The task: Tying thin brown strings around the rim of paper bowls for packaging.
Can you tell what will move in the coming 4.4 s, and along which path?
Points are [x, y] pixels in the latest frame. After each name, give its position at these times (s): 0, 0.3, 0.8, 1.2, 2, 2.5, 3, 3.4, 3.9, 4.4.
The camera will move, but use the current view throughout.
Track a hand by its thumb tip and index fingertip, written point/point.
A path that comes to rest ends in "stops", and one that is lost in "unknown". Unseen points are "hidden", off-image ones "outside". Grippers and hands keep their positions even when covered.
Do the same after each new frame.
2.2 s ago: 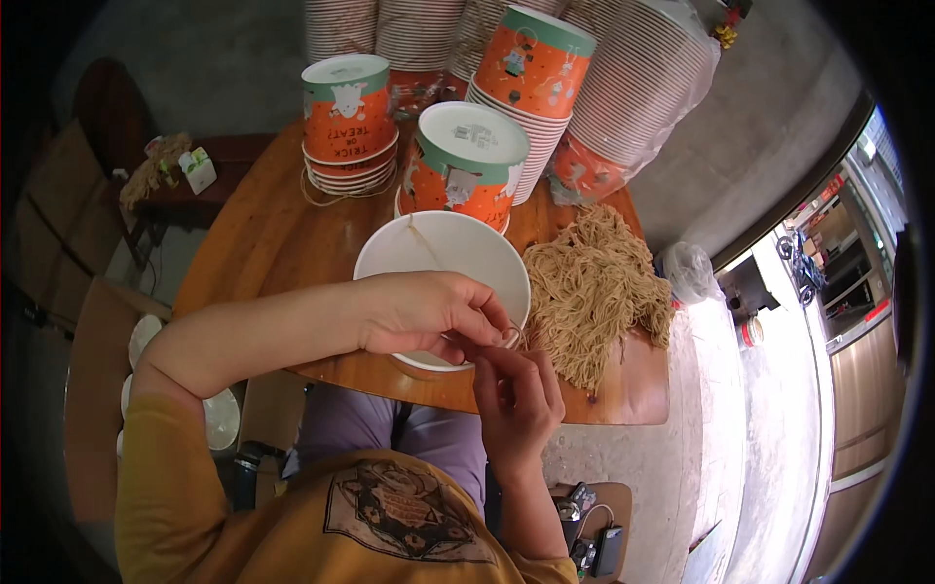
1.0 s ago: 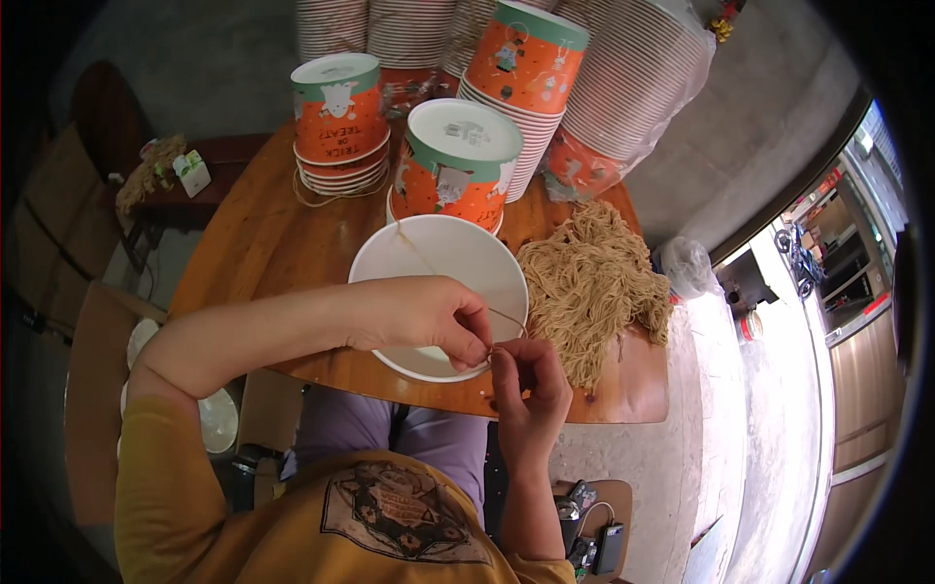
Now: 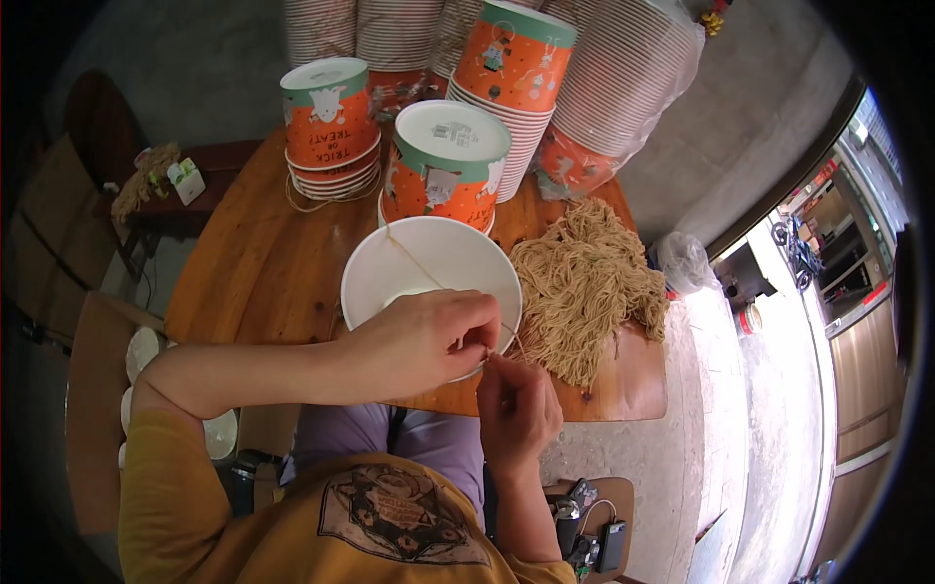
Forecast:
left hand: [476, 354]/[478, 341] [471, 350]/[474, 336] [481, 354]/[499, 313] [488, 347]/[502, 303] [486, 354]/[509, 312] [484, 354]/[507, 311] [488, 352]/[509, 309] [486, 346]/[505, 311] [498, 344]/[509, 325] [498, 343]/[507, 313]
right hand: [486, 364]/[497, 359] [483, 365]/[493, 361] [503, 350]/[507, 347] [500, 356]/[512, 350] [494, 363]/[509, 365] [500, 364]/[509, 354] [493, 360]/[503, 345] [491, 361]/[500, 346] [493, 361]/[502, 359] [491, 360]/[516, 346]

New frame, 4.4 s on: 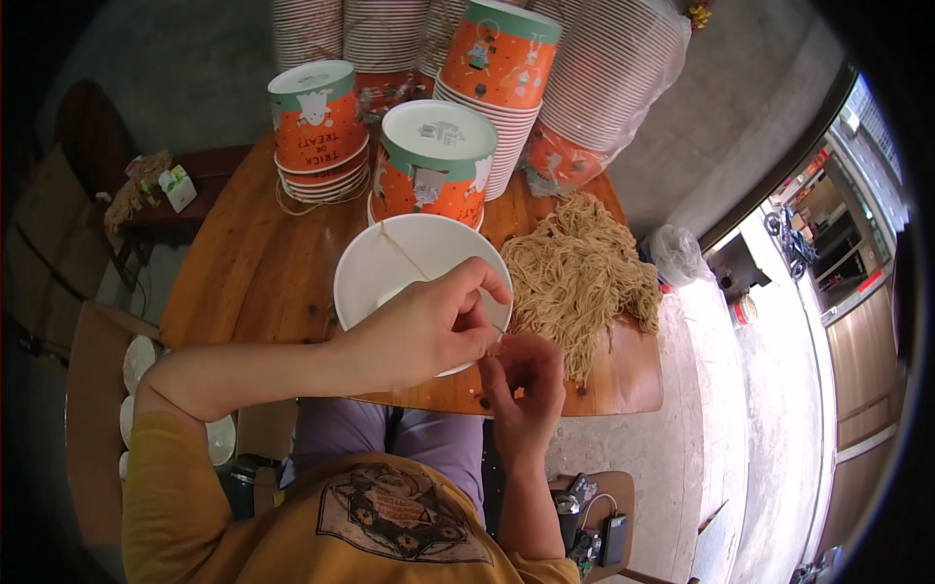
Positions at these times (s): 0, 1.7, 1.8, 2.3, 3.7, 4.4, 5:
left hand: [490, 340]/[499, 310] [485, 341]/[495, 312] [486, 340]/[497, 312] [480, 348]/[488, 321] [482, 347]/[477, 333] [481, 358]/[473, 342] [478, 347]/[472, 335]
right hand: [484, 357]/[508, 343] [486, 357]/[503, 358] [485, 357]/[501, 359] [488, 354]/[501, 354] [502, 352]/[499, 349] [498, 351]/[502, 352] [494, 360]/[503, 357]

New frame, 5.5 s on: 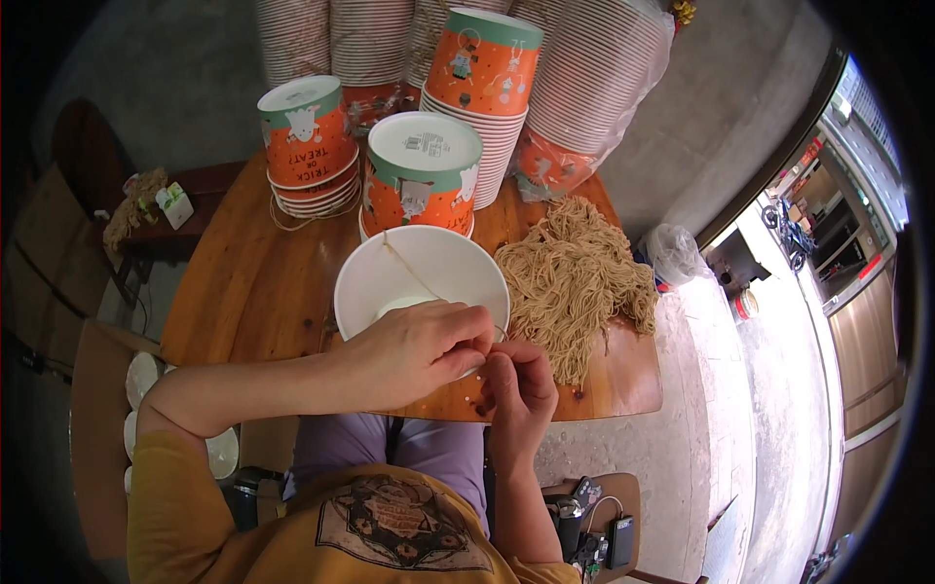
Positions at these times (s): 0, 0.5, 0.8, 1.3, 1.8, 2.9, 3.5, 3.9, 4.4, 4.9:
thin brown string: [497, 328] [483, 319] [489, 327] [482, 315] [483, 318] [486, 331] [484, 340] [454, 300] [449, 293] [482, 322]
right hand: [494, 355]/[494, 346] [506, 354]/[496, 351] [496, 360]/[491, 352] [474, 370]/[486, 355] [476, 367]/[488, 362] [487, 376]/[492, 375] [489, 371]/[502, 360] [491, 370]/[495, 365] [492, 374]/[494, 367] [496, 372]/[507, 362]

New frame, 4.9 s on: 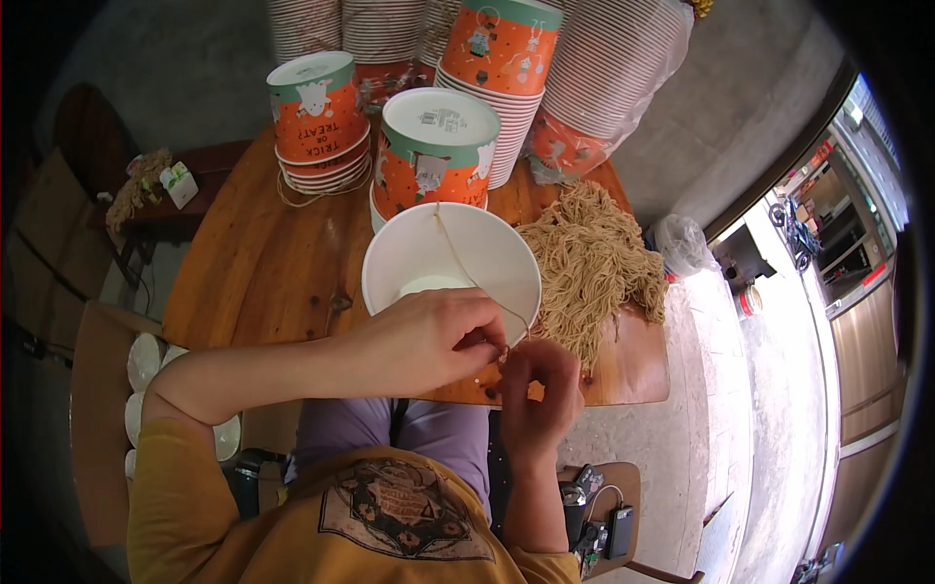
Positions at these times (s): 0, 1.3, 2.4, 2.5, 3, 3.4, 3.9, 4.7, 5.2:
orange Halloween paper bowl: [450, 274] [456, 275] [461, 283] [456, 284] [444, 262] [441, 267] [436, 270] [265, 240] [319, 79]
thin brown string: [497, 302] [503, 311] [497, 312] [489, 309] [468, 249] [462, 297] [486, 295] hidden hidden
left hand: [488, 356]/[490, 341] [486, 354]/[478, 339] [457, 376]/[456, 350] [440, 376]/[441, 355] [441, 319]/[432, 315] [426, 351]/[416, 335] [400, 349]/[412, 335] [222, 225]/[225, 170] [161, 256]/[161, 237]
right hand: [509, 354]/[522, 344] [512, 342]/[514, 338] [530, 330]/[536, 312] [512, 312]/[521, 294] [461, 287]/[466, 275] [479, 257]/[480, 252] [494, 329]/[511, 299] [398, 269]/[411, 270] [369, 108]/[356, 119]

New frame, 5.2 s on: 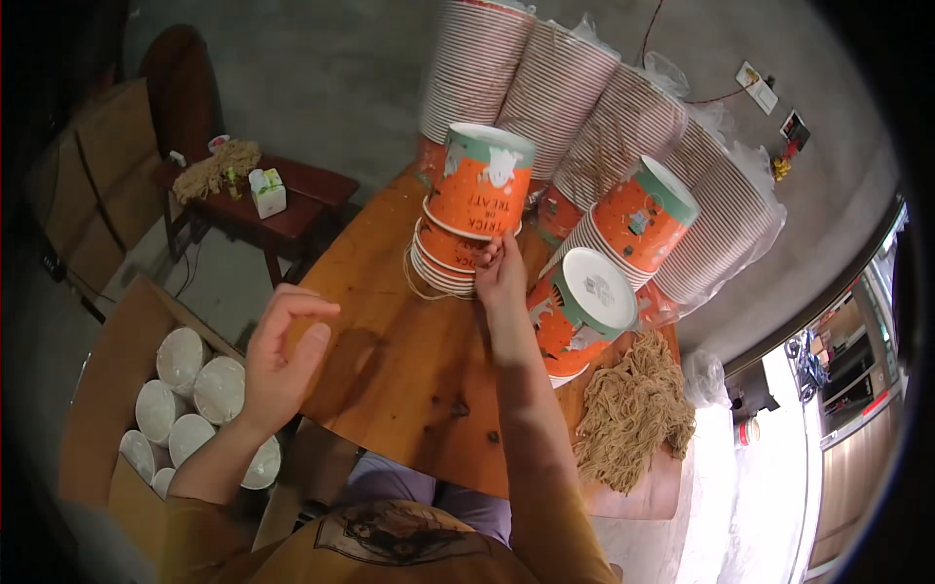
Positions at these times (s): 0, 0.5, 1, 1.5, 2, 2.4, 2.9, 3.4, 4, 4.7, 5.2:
orange Halloween paper bowl: [481, 182] [470, 202] stops
orange Halloween paper bowl: [579, 312] [579, 312] [557, 300] [655, 255] [557, 412] [532, 404] [528, 392] stops
thin brown string: hidden hidden hidden hidden hidden hidden hidden [605, 453] [599, 454] [583, 454] [574, 454]
left hand: [322, 333]/[328, 314] [435, 358]/[438, 329] [529, 369]/[489, 299] [569, 359]/[555, 289] [540, 457]/[557, 444] [514, 469]/[533, 455] [514, 462]/[543, 447] [600, 455]/[601, 451] [545, 463]/[549, 464] [572, 473]/[586, 457] [509, 453]/[524, 438]
right hand: [513, 227]/[499, 234] [545, 308]/[561, 284] [584, 300]/[591, 292] [707, 336]/[721, 331] [642, 419]/[643, 416] [640, 421]/[640, 420] [635, 435]/[629, 439] [615, 454]/[605, 459] [603, 452]/[605, 460] [561, 473]/[569, 445] [521, 477]/[533, 481]

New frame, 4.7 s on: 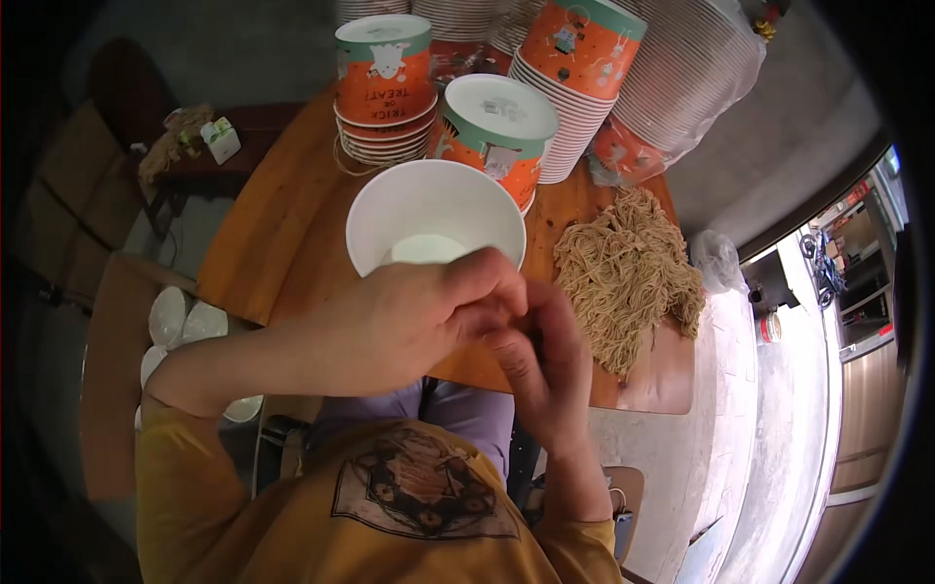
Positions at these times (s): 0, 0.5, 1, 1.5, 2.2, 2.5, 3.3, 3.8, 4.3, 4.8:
orange Halloween paper bowl: [435, 231] [434, 237] [438, 240] [439, 241] [440, 240] [440, 240] [442, 242] [438, 242] [436, 228] [414, 237]
thin brown string: [529, 312] [531, 318] [536, 339] [537, 338] [541, 344] [540, 347] [548, 364] [546, 364] [486, 305] [497, 272]
left hand: [492, 329]/[507, 304] [426, 314]/[439, 293] [432, 320]/[448, 299] [433, 327]/[453, 298] [432, 368]/[435, 355] [439, 367]/[431, 352] [443, 326]/[457, 303] [464, 306]/[474, 298] [484, 288]/[487, 276] [483, 275]/[489, 263]
right hand: [482, 332]/[497, 296] [466, 354]/[480, 357] [463, 349]/[474, 353] [465, 343]/[477, 344] [459, 371]/[460, 369] [452, 367]/[457, 367] [466, 329]/[481, 333] [468, 324]/[483, 328] [495, 308]/[506, 297] [513, 266]/[506, 260]

